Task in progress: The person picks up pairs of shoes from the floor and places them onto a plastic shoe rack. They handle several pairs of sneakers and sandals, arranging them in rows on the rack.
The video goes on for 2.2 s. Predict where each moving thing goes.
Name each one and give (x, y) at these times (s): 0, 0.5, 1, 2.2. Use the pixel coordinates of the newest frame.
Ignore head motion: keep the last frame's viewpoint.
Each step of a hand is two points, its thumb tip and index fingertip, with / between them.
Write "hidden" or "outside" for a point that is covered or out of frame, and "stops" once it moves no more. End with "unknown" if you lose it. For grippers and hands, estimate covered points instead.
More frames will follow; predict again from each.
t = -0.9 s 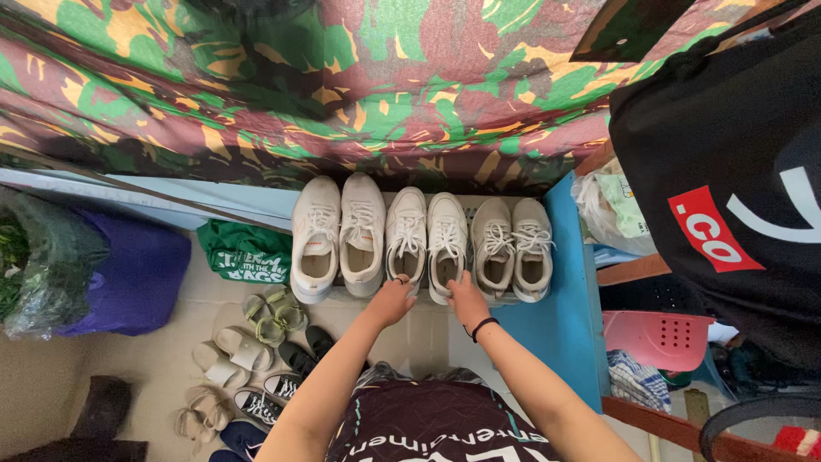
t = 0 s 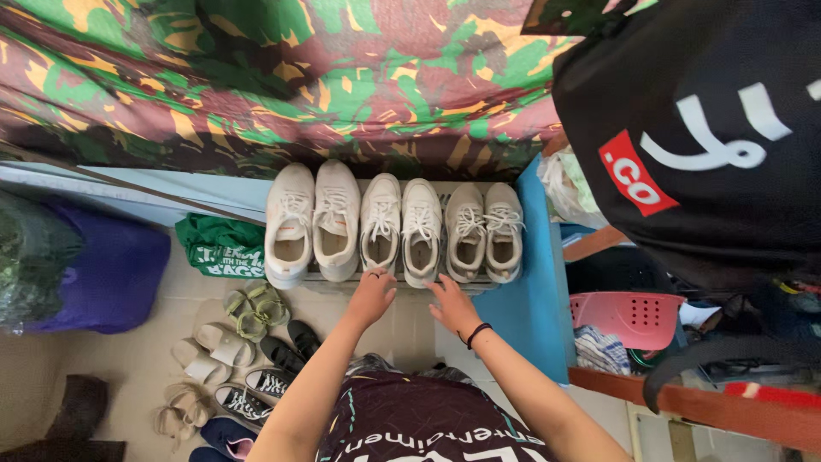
left hand: (393, 293)/(392, 281) (410, 319)/(410, 306) (399, 329)/(397, 317) outside/(333, 453)
right hand: (432, 308)/(428, 285) (449, 320)/(447, 298) (443, 332)/(440, 307) (397, 428)/(386, 403)

